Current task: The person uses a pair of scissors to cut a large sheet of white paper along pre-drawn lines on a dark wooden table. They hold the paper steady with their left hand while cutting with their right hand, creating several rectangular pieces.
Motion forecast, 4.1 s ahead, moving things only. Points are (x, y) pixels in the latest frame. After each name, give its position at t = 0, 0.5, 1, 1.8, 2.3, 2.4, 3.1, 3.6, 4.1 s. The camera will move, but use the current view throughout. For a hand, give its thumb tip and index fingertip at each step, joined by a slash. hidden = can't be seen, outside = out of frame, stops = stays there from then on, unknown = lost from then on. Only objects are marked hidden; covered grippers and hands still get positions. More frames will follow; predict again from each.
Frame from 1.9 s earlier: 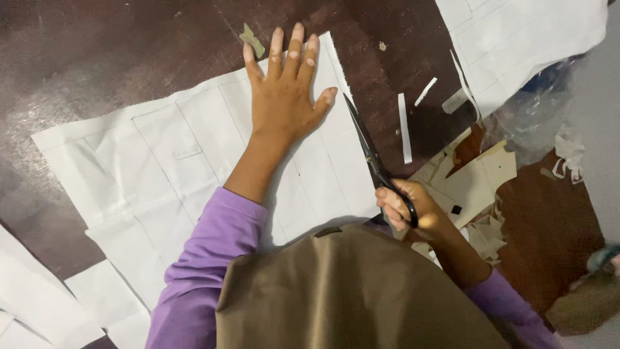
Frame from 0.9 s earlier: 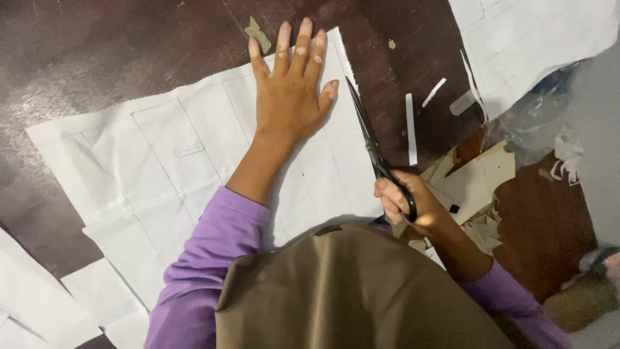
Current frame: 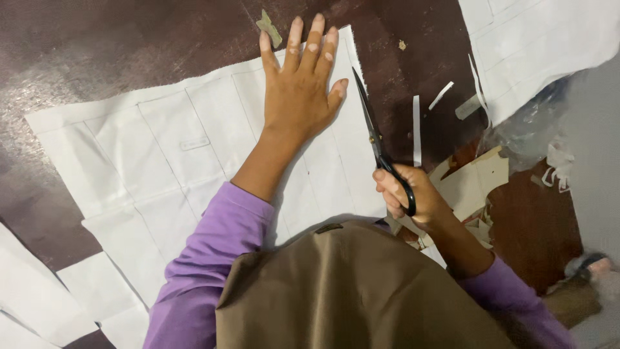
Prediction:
black scissors: (375, 143) (374, 136) (372, 128) (369, 113) (366, 105) (367, 104) (455, 190) (470, 224) (474, 231)
large white sheet with drawn lines: (203, 179) (203, 179) (203, 179) (207, 177) (206, 175) (207, 174) (217, 168) (223, 182) (223, 182)
long thin white strip: hidden hidden hidden (372, 100) (372, 100) (372, 100) (372, 100) (381, 112) hidden
left hand: (346, 79)/(333, 29) (346, 79)/(332, 30) (345, 78)/(332, 27) (344, 79)/(331, 28) (344, 78)/(332, 26) (344, 78)/(331, 26) (347, 83)/(336, 31) (418, 174)/(410, 126) (349, 167)/(351, 127)
right hand: (376, 173)/(382, 189) (376, 165)/(382, 185) (371, 159)/(379, 179) (372, 145)/(374, 164) (367, 134)/(372, 157) (366, 134)/(374, 157) (438, 215)/(426, 231) (450, 241)/(434, 254) (452, 248)/(436, 260)

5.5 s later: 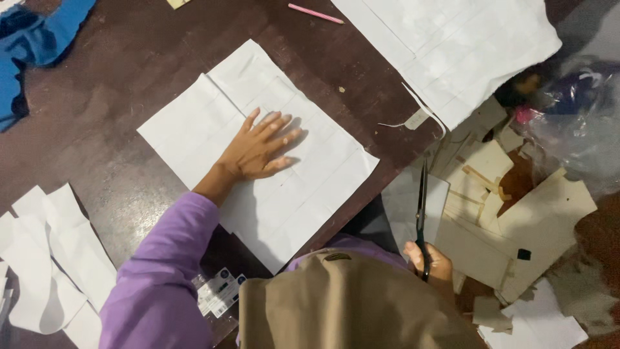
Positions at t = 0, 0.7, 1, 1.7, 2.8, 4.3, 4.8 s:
black scissors: (420, 218) (391, 223) (380, 218) (333, 176) (383, 234) (382, 224) (379, 218)
large white sheet with drawn lines: (257, 153) (249, 145) (253, 139) (250, 141) (239, 138) stops
left hand: (292, 163)/(301, 129) (256, 143)/(253, 114) (307, 173)/(310, 148) (265, 144)/(253, 122) (336, 194)/(345, 173) stops
right hand: (408, 244)/(404, 250) (386, 261)/(389, 261) (380, 256)/(382, 261) (338, 217)/(340, 218) (396, 271)/(394, 272) (387, 250)/(400, 262) (381, 248)/(397, 260)

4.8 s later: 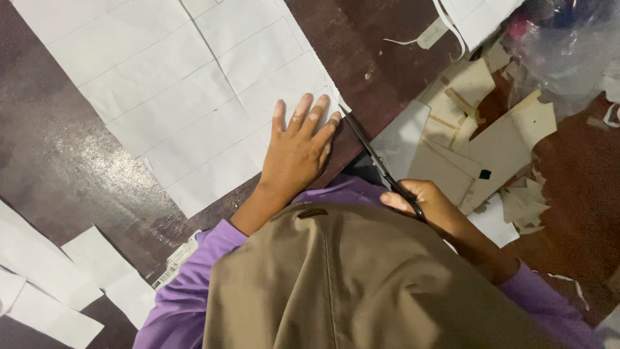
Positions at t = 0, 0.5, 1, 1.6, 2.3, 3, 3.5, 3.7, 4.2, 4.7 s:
black scissors: (380, 166) (377, 162) (374, 157) (373, 159) (374, 157) (372, 156) (361, 155) (353, 168) (352, 191) (358, 189)
large white sheet with drawn lines: (189, 63) (189, 64) (186, 70) (185, 74) (188, 73) (189, 77) (190, 75) (188, 73) (190, 77) (189, 80)
left hand: (329, 140)/(339, 117) (329, 141)/(338, 116) (330, 140)/(338, 117) (330, 137)/(335, 110) (329, 137)/(335, 107) (327, 136)/(334, 107) (325, 136)/(333, 109) (319, 150)/(328, 122) (316, 163)/(326, 138) (314, 163)/(324, 139)
right hand: (382, 199)/(398, 213) (374, 199)/(391, 213) (376, 199)/(386, 205) (375, 195)/(388, 209) (373, 195)/(384, 206) (372, 193)/(379, 200) (357, 183)/(360, 194) (347, 201)/(352, 216) (344, 219)/(353, 237) (355, 224)/(361, 234)

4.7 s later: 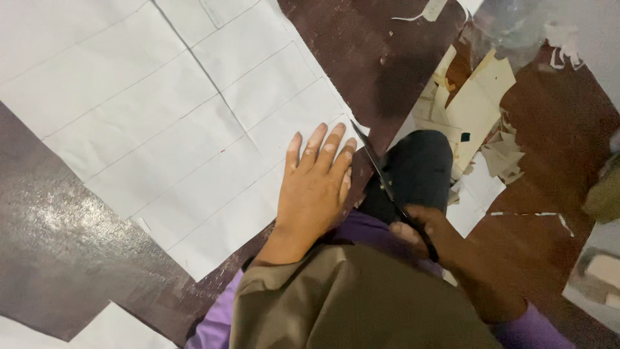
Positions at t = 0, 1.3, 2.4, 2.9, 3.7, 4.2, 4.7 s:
black scissors: (386, 185) (384, 177) (373, 186) (376, 183) (375, 177) (372, 171) (369, 169)
large white sheet with drawn lines: (189, 110) (188, 110) (188, 92) (182, 99) (185, 108) (184, 114) (176, 107)
left hand: (349, 170)/(354, 142) (349, 168)/(354, 142) (342, 141)/(306, 95) (338, 139)/(301, 94) stops
right hand: (392, 221)/(402, 230) (376, 209)/(389, 224) (383, 224)/(403, 233) (388, 225)/(395, 231) (385, 220)/(392, 229) (383, 215)/(386, 221) (377, 209)/(382, 217)

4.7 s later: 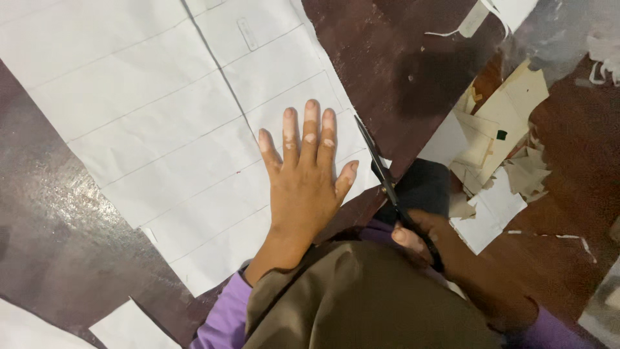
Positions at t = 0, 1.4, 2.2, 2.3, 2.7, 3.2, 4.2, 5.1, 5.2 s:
black scissors: (389, 188) (379, 177) (449, 187) (430, 204) (391, 233) (385, 223) (381, 223) (399, 235) (408, 233)
large white sheet with drawn lines: (199, 116) (196, 81) (278, 92) (286, 82) (276, 82) (275, 97) (270, 100) (292, 68) (265, 63)
crooked white strip with wide tab: hidden (380, 148) (393, 144) (388, 141) (372, 146) (372, 146) (372, 146) (357, 159) (321, 176)
left hand: (358, 160)/(329, 112) (363, 160)/(333, 112) (313, 149)/(293, 109) (315, 137)/(303, 80) (298, 153)/(268, 108) (291, 154)/(270, 110) (288, 154)/(266, 111) (272, 161)/(250, 111) (223, 160)/(198, 107)
right hand: (394, 231)/(398, 239) (381, 217)/(399, 232) (449, 224)/(435, 228) (447, 230)/(432, 242) (423, 274)/(405, 266) (408, 260)/(402, 261) (393, 262)/(417, 271) (412, 272)/(417, 273) (423, 272)/(425, 271)

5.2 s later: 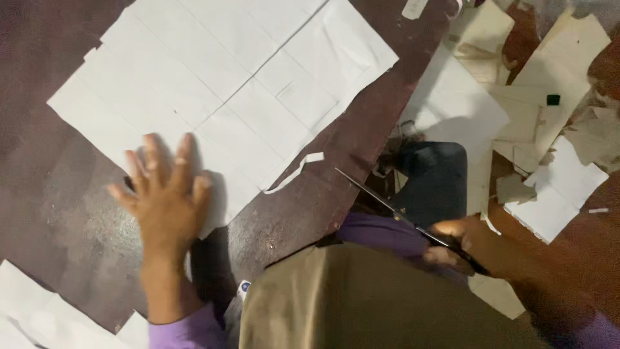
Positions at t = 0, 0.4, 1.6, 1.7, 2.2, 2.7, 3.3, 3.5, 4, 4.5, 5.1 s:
black scissors: (404, 218) (423, 209) (376, 197) (367, 201) (361, 226) (355, 226) (352, 223) (353, 222) (353, 221) (345, 220) (339, 215)
large white sheet with drawn lines: (225, 87) (217, 89) (256, 90) (256, 95) (252, 106) (251, 109) (252, 115) (254, 116) (253, 115) stops
crooked white strip with wide tab: (295, 174) (290, 174) (134, 129) stops
left hand: (203, 173)/(180, 133) (274, 96)/(243, 59) (275, 197)/(257, 167) (272, 200)/(254, 171) (260, 201)/(256, 184) (262, 202)/(255, 187) (260, 198)/(255, 191) stops
right hand: (422, 256)/(427, 255) (446, 245)/(443, 253) (401, 237)/(397, 240) (395, 241)/(393, 244) (387, 263)/(384, 261) (381, 266)/(379, 267) (372, 262)/(379, 266) (373, 264)/(380, 264) (370, 261)/(390, 264) (362, 259)/(380, 264) (355, 254)/(368, 260)

